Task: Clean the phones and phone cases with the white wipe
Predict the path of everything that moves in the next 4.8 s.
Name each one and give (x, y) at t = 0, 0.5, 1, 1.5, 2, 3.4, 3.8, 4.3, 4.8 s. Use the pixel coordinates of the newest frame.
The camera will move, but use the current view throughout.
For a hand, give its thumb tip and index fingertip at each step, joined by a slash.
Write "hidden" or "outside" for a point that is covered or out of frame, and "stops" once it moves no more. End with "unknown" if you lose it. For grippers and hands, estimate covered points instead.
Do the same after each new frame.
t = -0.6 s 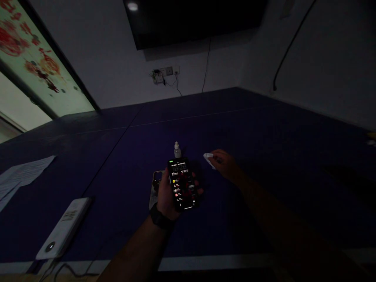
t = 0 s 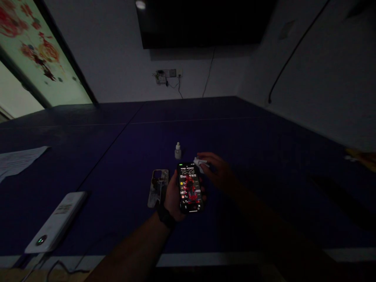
smartphone with black screen: (190, 188) (190, 188) (190, 187) (189, 187) (189, 185) (198, 193) (197, 193) (197, 191) (195, 188)
white wipe: (200, 163) (192, 164) (185, 187) (184, 196) (183, 194) (185, 170) (184, 174) (190, 173) (203, 161)
left hand: (178, 169)/(198, 178) (178, 169)/(199, 176) (180, 170)/(195, 175) (181, 169)/(195, 174) (180, 169)/(197, 173) (187, 172)/(204, 178) (187, 173)/(203, 179) (186, 172)/(205, 180) (182, 169)/(204, 177)
right hand: (201, 165)/(196, 163) (192, 165)/(190, 164) (186, 187)/(182, 188) (185, 199)/(182, 198) (183, 196)/(182, 194) (188, 172)/(184, 171) (188, 175)/(184, 174) (191, 175)/(188, 177) (204, 164)/(203, 167)

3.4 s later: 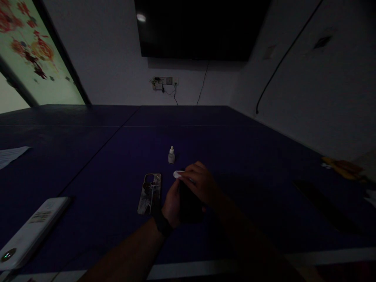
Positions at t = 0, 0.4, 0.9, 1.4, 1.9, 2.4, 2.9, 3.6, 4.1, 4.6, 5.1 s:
smartphone with black screen: (190, 198) (190, 198) (190, 196) (188, 193) (187, 194) (187, 193) (187, 193) (188, 194) (187, 195) (186, 191) (183, 190)
white wipe: (178, 174) (178, 179) (183, 178) (196, 166) (191, 171) (187, 169) (192, 172) (182, 175) (178, 185) (186, 174) (184, 179)
left hand: (180, 176)/(197, 183) (180, 177)/(196, 183) (179, 176)/(198, 185) (176, 174)/(197, 181) (175, 175)/(195, 179) (176, 174)/(196, 180) (174, 173)/(196, 180) (172, 173)/(193, 184) (171, 173)/(188, 182) (168, 172)/(193, 178) (166, 171)/(190, 175)
right hand: (182, 177)/(178, 175) (181, 179)/(177, 179) (184, 180)/(181, 181) (197, 168)/(196, 171) (191, 172)/(187, 175) (192, 171)/(187, 173) (193, 172)/(188, 174) (185, 179)/(182, 181) (182, 184)/(180, 189) (189, 176)/(185, 178) (186, 180)/(181, 180)

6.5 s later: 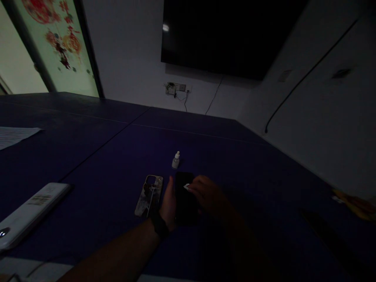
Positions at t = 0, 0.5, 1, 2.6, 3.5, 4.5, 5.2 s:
smartphone with black screen: (186, 198) hidden hidden (183, 195) hidden (182, 194) (180, 192)
white wipe: (187, 187) (178, 189) (181, 197) (184, 189) (189, 186) (181, 196) (183, 192)
right hand: (192, 185)/(187, 190) (181, 192)/(178, 195) (181, 198)/(178, 200) (188, 192)/(183, 195) (191, 190)/(190, 195) (180, 198)/(180, 202) (187, 194)/(185, 196)

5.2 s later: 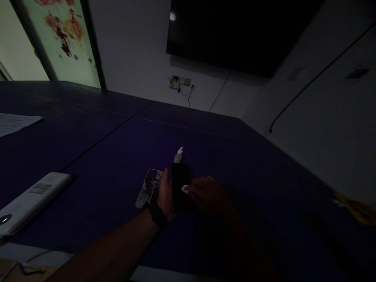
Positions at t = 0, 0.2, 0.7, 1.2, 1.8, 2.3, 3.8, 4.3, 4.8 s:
white wipe: (185, 189) (187, 192) (190, 191) (180, 197) (181, 203) (181, 197) (187, 192) (186, 206) (191, 190)
right hand: (189, 190)/(186, 192) (190, 191)/(189, 194) (190, 192)/(190, 195) (180, 200)/(178, 202) (181, 203)/(180, 206) (182, 201)/(179, 203) (191, 199)/(188, 200) (191, 204)/(189, 205) (191, 193)/(188, 194)

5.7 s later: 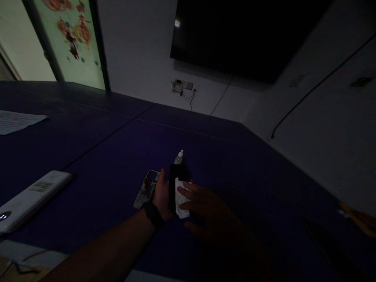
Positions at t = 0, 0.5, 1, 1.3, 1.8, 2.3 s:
smartphone with black screen: (179, 189) (177, 187) (174, 184) (173, 184) (175, 183) (180, 189)
white wipe: (183, 197) (186, 192) (173, 195) (171, 197) (184, 183) (186, 179)
left hand: (165, 169)/(192, 175) (165, 168)/(191, 172) (160, 167)/(185, 171) (160, 167)/(185, 173) (161, 167)/(184, 170) (167, 169)/(190, 175)
right hand: (183, 228)/(177, 211) (179, 238)/(177, 195) (173, 248)/(170, 196) (171, 251)/(169, 197) (172, 228)/(172, 188) (174, 216)/(178, 180)

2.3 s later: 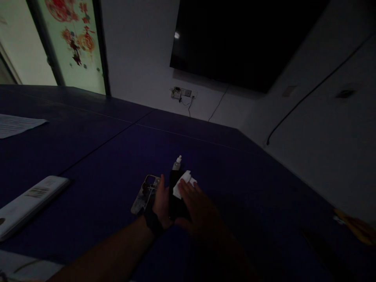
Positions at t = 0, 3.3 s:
right hand: (172, 223)/(176, 185) (187, 205)/(183, 184)

